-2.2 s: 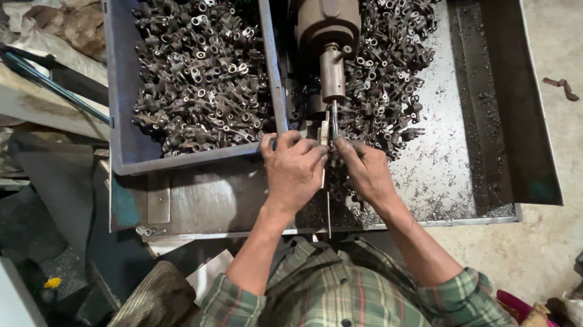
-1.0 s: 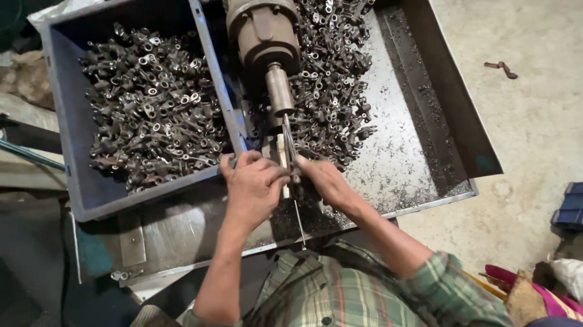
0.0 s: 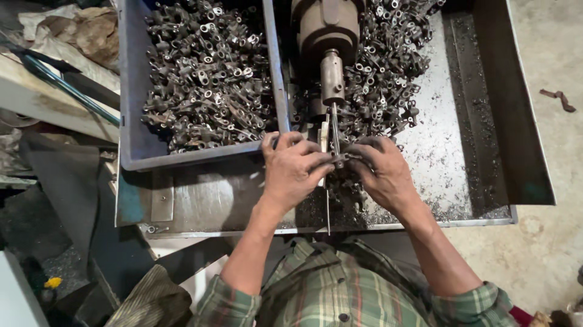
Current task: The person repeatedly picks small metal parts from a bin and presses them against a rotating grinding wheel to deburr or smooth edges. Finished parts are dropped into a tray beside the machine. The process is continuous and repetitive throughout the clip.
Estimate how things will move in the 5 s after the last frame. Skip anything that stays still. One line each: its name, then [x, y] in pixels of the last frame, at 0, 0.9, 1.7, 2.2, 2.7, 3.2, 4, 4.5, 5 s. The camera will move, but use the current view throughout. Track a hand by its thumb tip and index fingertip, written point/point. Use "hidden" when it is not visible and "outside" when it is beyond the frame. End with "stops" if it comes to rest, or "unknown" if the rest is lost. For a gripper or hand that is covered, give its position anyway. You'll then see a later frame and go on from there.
small metal rocker arm: [339, 161] [334, 143] [287, 117] hidden hidden hidden hidden hidden hidden
small metal rocker arm: hidden hidden hidden [379, 158] [337, 160] [334, 150] [336, 147] [331, 155] [289, 129]
left hand: [331, 168]/[328, 159] [325, 148]/[327, 143] [280, 132]/[284, 129] [337, 171]/[319, 137] [333, 171]/[325, 144] [326, 160]/[320, 131] [328, 153]/[325, 146] [327, 159]/[325, 153] [292, 139]/[291, 129]
right hand: [353, 163]/[352, 150] [343, 125]/[329, 143] [374, 147]/[383, 154] [386, 155]/[387, 151] [354, 159]/[353, 151] [346, 149]/[346, 156] [348, 131]/[332, 143] [344, 146]/[335, 160] [374, 161]/[379, 147]

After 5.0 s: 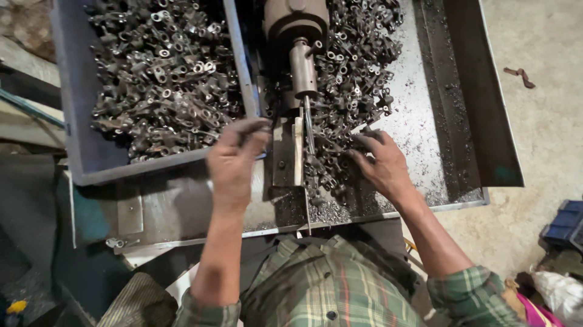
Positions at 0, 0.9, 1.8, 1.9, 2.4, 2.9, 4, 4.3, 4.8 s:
small metal rocker arm: hidden [319, 164] [318, 162] [318, 156] [315, 148] [315, 143] [209, 97] hidden hidden
small metal rocker arm: hidden hidden hidden hidden hidden hidden hidden [348, 161] [315, 154]
left hand: [264, 138]/[262, 126] [315, 179]/[299, 144] [313, 170]/[306, 137] [310, 163]/[306, 142] [299, 153]/[298, 138] [299, 150]/[301, 139] [233, 127]/[239, 116] [315, 177]/[296, 135] [307, 165]/[299, 144]
right hand: [351, 151]/[355, 137] [336, 165]/[336, 154] [324, 162]/[326, 138] [327, 162]/[327, 142] [330, 157]/[326, 144] [332, 152]/[326, 138] [336, 175]/[344, 158] [351, 158]/[353, 153] [331, 149]/[330, 152]

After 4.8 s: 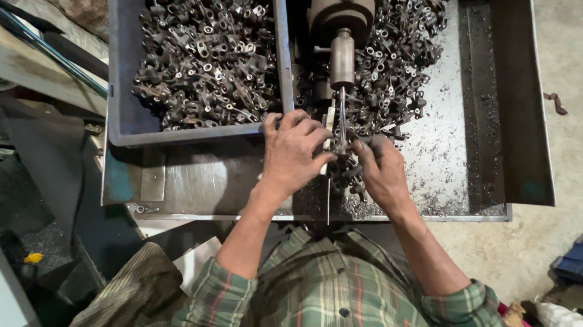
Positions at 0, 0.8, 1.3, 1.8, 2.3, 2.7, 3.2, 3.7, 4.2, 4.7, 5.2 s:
small metal rocker arm: [342, 148] [341, 134] [340, 135] [262, 81] hidden hidden hidden hidden hidden hidden hidden
small metal rocker arm: hidden hidden hidden hidden [359, 179] [343, 147] [342, 141] [341, 136] [342, 153] hidden hidden
small metal rocker arm: hidden hidden hidden hidden hidden hidden hidden hidden hidden [373, 173] [343, 141]
left hand: [333, 158]/[328, 136] [330, 141]/[330, 130] [332, 140]/[331, 131] [275, 111]/[285, 105] [344, 167]/[327, 130] [335, 159]/[329, 134] [331, 147]/[330, 124] [331, 141]/[331, 133] [330, 154]/[328, 146] [331, 144]/[324, 127] [334, 147]/[334, 140]
right hand: [359, 145]/[356, 148] [356, 123]/[342, 138] [357, 119]/[344, 138] [361, 198]/[375, 196] [378, 185]/[377, 176] [358, 151]/[362, 142] [361, 143]/[361, 137] [358, 137]/[360, 131] [356, 172]/[361, 155] [368, 177]/[368, 167] [359, 144]/[357, 130]

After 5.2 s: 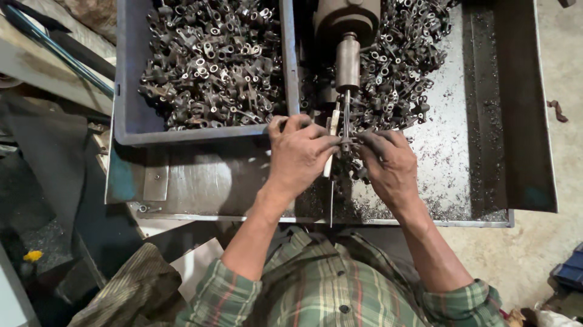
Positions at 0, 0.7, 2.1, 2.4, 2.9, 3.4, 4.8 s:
small metal rocker arm: [346, 144] [347, 142] [329, 136] [327, 141] [336, 161] [272, 107] hidden
left hand: [337, 149]/[337, 142] [329, 145]/[336, 138] [320, 115]/[328, 108] [308, 146]/[311, 138] [323, 159]/[328, 155] [287, 117]/[282, 101] [317, 141]/[320, 132]
right hand: [362, 146]/[361, 133] [364, 145]/[362, 129] [340, 133]/[343, 121] [339, 140]/[344, 127] [351, 165]/[352, 152] [393, 151]/[399, 141] [330, 121]/[331, 151]

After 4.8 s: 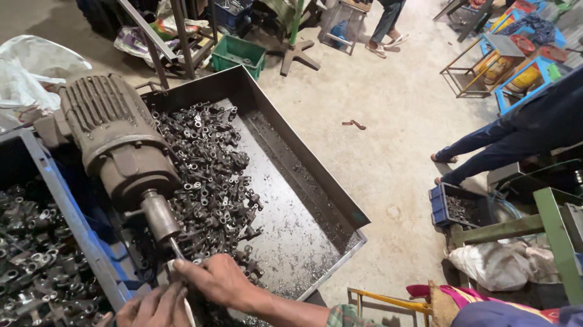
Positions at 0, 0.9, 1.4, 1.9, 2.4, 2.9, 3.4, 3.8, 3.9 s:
small metal rocker arm: [185, 280] [182, 274] [60, 317] hidden hidden hidden hidden hidden hidden
small metal rocker arm: hidden hidden hidden [244, 252] [206, 282] [198, 273] [195, 266] [192, 265] [196, 270]
left hand: [180, 285]/[177, 275] [178, 283]/[170, 273] outside/[83, 315] [191, 292]/[175, 289] [201, 300]/[190, 293] [191, 289]/[187, 284] [186, 283]/[184, 276] stops
right hand: [176, 266]/[199, 285] [166, 255]/[185, 281] [242, 263]/[248, 268] [240, 252]/[240, 241] [213, 257]/[212, 269] [197, 249]/[222, 273] [192, 235]/[193, 265] [185, 234]/[177, 258] [188, 237]/[177, 261]

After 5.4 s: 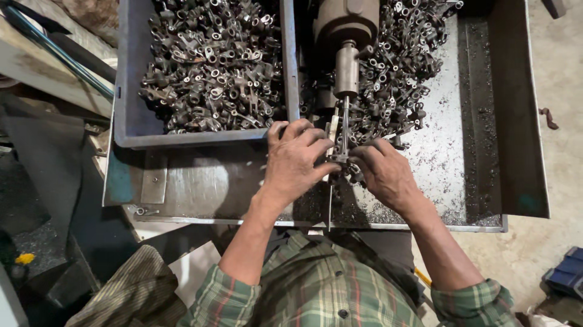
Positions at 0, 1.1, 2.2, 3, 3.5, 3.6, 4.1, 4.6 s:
small metal rocker arm: [343, 159] [344, 145] [346, 140] [261, 86] hidden hidden hidden hidden
small metal rocker arm: hidden hidden hidden [361, 179] [355, 171] [349, 162] [346, 158] [345, 144]
left hand: [337, 171]/[329, 144] [334, 152]/[335, 138] [336, 148]/[335, 137] [277, 115]/[283, 104] [344, 175]/[331, 140] [342, 175]/[332, 141] [338, 165]/[333, 140] [334, 150]/[333, 127]
right hand: [355, 161]/[354, 153] [350, 135]/[352, 133] [372, 146]/[365, 138] [379, 177]/[394, 176] [370, 172]/[371, 163] [364, 166]/[366, 158] [356, 159]/[359, 152] [354, 141]/[352, 140]

